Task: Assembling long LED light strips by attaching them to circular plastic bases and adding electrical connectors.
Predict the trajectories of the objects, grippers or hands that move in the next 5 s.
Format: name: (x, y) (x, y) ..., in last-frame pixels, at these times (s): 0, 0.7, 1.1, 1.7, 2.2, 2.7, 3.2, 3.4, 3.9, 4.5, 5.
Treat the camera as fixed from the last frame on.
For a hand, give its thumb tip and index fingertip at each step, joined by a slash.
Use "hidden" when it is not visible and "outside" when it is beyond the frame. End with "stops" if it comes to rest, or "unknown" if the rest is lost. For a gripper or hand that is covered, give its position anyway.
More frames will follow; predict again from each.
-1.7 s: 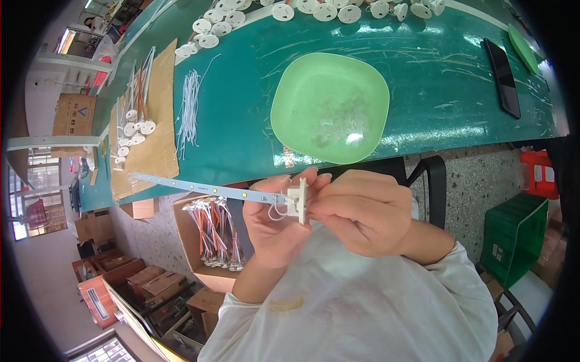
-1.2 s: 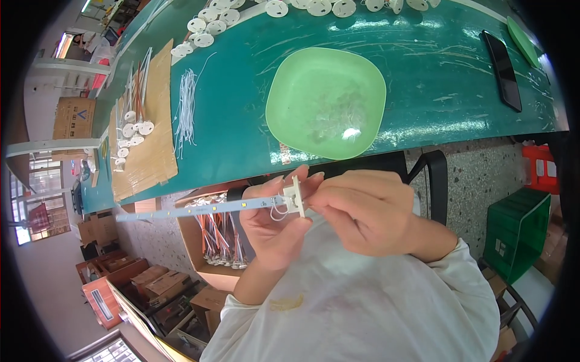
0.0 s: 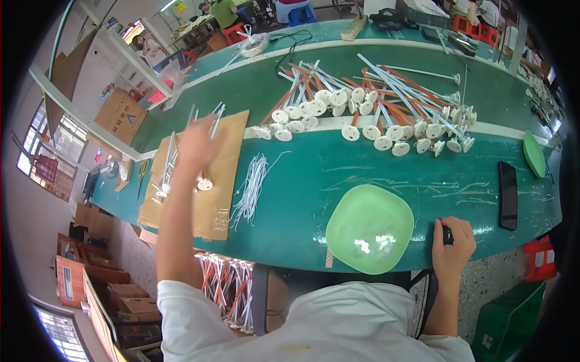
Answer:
LED strip with round white base: hidden hidden (263, 92) (311, 201) (309, 194) (278, 229) (303, 225) (298, 227) (312, 221) (273, 239) (239, 264)
left hand: (224, 129)/(215, 118) (265, 131)/(265, 106) (269, 116)/(264, 108) (319, 259)/(310, 247) (309, 301)/(325, 279) (319, 303)/(329, 290) (310, 312)/(328, 296) (324, 303)/(342, 281) (322, 301)/(347, 279) (321, 317)/(337, 292) (307, 291)/(306, 259)
right hand: (443, 223)/(446, 222) (439, 222)/(442, 224) (437, 223)/(440, 226) (368, 275)/(380, 263) (329, 300)/(325, 294) (337, 301)/(328, 301) (348, 307)/(341, 306) (343, 298)/(343, 295) (340, 297)/(343, 296) (337, 307)/(338, 302) (385, 240)/(379, 231)

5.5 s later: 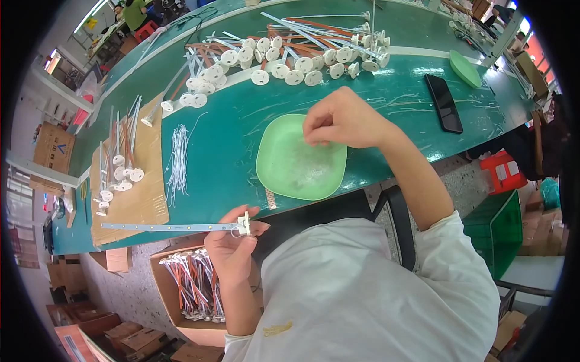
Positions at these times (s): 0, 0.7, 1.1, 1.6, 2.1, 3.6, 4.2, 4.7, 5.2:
LED strip with round white base: (181, 227) (192, 231) (202, 248) (206, 248) (208, 249) (197, 208) (101, 166) hidden hidden
LED strip with round white base: (164, 94) (164, 94) (164, 94) (164, 94) (164, 94) (164, 94) (164, 94) (168, 90) (168, 144)
left hand: (253, 235)/(242, 204) (201, 284)/(215, 211) (227, 317)/(228, 248) (219, 289)/(228, 219) (233, 302)/(229, 235) (286, 267)/(282, 223) (104, 182)/(98, 184) (160, 118)/(153, 119) (154, 188)/(165, 177)
right hand: (318, 141)/(313, 140) (278, 255)/(271, 248) (286, 259)/(281, 250) (291, 247)/(290, 241) (294, 251)/(292, 250) (294, 251)/(287, 247) (391, 128)/(393, 130) (379, 130)/(381, 132) (342, 157)/(346, 149)

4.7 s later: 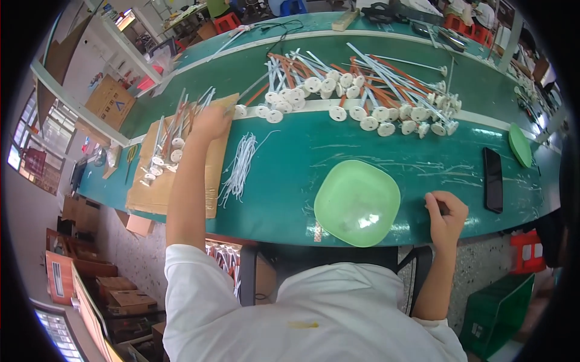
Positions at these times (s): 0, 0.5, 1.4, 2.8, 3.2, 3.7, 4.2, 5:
LED strip with round white base: (245, 94) (243, 158) (318, 212) (299, 219) (263, 222) (258, 216) (272, 233) (286, 253)
left hand: (230, 117)/(223, 115) (214, 188)/(226, 180) (328, 288)/(329, 278) (306, 285)/(306, 244) (304, 267)/(296, 225) (307, 259)/(300, 226) (282, 274)/(285, 211) (294, 282)/(286, 229)
right hand: (430, 196)/(432, 198) (393, 216)/(399, 211) (341, 278)/(345, 275) (332, 277)/(333, 273) (374, 232)/(367, 219) (373, 219)/(373, 214) (317, 285)/(316, 277) (330, 282)/(331, 280)

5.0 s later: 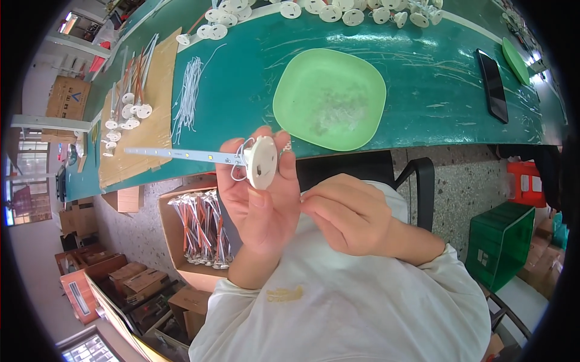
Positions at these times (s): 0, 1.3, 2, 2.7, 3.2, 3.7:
LED strip with round white base: (199, 157) (217, 184) (174, 170) (112, 104) hidden hidden
LED strip with round white base: (195, 24) (195, 24) (195, 24) (195, 24) (197, 17) (126, 46)
left hand: (247, 209)/(227, 137) (282, 213)/(260, 176) (280, 215)/(263, 177) (107, 122)/(102, 110) (197, 37)/(188, 31) (111, 102)/(122, 102)
right hand: (311, 205)/(310, 201) (305, 197)/(301, 187) (299, 194)/(286, 193) (410, 96)/(412, 93) (400, 99)/(403, 98) (413, 95)/(422, 90)

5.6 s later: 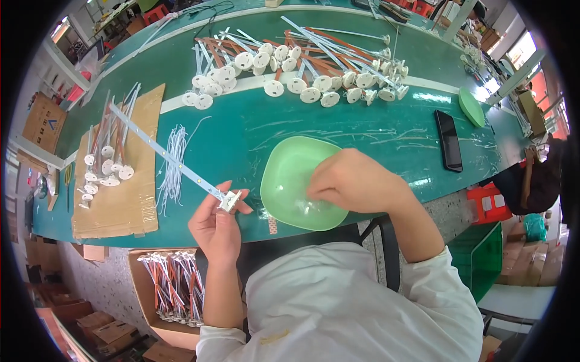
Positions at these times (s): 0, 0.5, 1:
LED strip with round white base: (174, 161) (160, 193) (208, 261)
left hand: (222, 211)/(225, 182) (212, 222)/(213, 187) (232, 334)/(242, 239)
right hand: (326, 198)/(322, 195) (317, 179)/(310, 174) (282, 288)/(272, 283)

